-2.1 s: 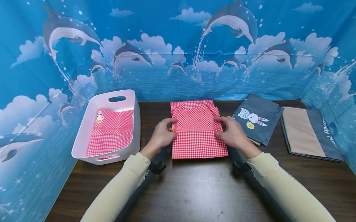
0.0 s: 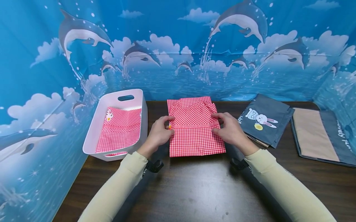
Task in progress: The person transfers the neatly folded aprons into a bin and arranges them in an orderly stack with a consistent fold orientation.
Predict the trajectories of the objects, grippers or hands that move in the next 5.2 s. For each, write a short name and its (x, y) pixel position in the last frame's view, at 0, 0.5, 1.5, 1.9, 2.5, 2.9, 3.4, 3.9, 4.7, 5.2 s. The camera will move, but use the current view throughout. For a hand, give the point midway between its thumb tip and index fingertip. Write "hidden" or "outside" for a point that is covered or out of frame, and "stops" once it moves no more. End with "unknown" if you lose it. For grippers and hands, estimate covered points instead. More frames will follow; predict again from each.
red gingham folded apron: (194, 125) (192, 125) (184, 123) (179, 122) (171, 121) (163, 119) (153, 120) (137, 122) (122, 121) (116, 120)
left hand: (171, 124) (169, 124) (159, 121) (154, 120) (145, 119) (138, 117) (127, 118) (113, 118) (93, 118) (88, 119)
right hand: (208, 122) (206, 121) (197, 119) (193, 118) (185, 115) (177, 113) (166, 116) (151, 120) (139, 120) (132, 120)

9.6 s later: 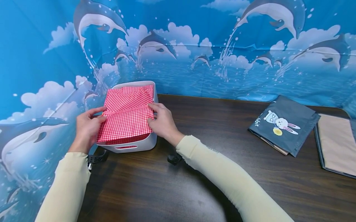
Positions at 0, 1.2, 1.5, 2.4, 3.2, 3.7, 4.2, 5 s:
red gingham folded apron: (127, 113) (128, 113) (127, 114) (127, 113) (127, 110) (126, 110) (127, 111) (132, 121)
left hand: (102, 112) (102, 113) (102, 113) (101, 112) (102, 109) (102, 108) (101, 106) (112, 104)
right hand: (143, 110) (144, 111) (144, 111) (143, 111) (142, 108) (140, 111) (140, 109) (156, 109)

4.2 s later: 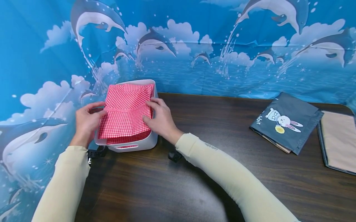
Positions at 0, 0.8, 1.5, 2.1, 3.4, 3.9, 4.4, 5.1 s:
red gingham folded apron: (127, 110) (133, 121) stops
dark gray folded apron with rabbit print: (286, 122) (286, 122) (286, 122) (288, 121) (287, 120) (288, 120) (285, 122) (270, 124)
left hand: (101, 106) (111, 103) (155, 122) (156, 122) (199, 132) (212, 137) (216, 140) (222, 140)
right hand: (140, 108) (156, 108) (207, 114) (269, 114) (271, 125) (271, 125) (267, 127) (253, 130)

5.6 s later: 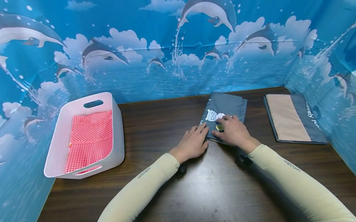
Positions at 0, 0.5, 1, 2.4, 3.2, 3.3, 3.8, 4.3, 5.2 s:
dark gray folded apron with rabbit print: (224, 118) (222, 118) (214, 119) (199, 122) (196, 123) (196, 122) (196, 126) (196, 126) (196, 129)
left hand: (205, 135) (205, 138) (198, 139) (185, 144) (182, 145) (182, 145) (182, 148) (182, 130) (184, 136)
right hand: (211, 126) (209, 127) (203, 129) (188, 133) (186, 133) (185, 133) (185, 137) (193, 125) (194, 130)

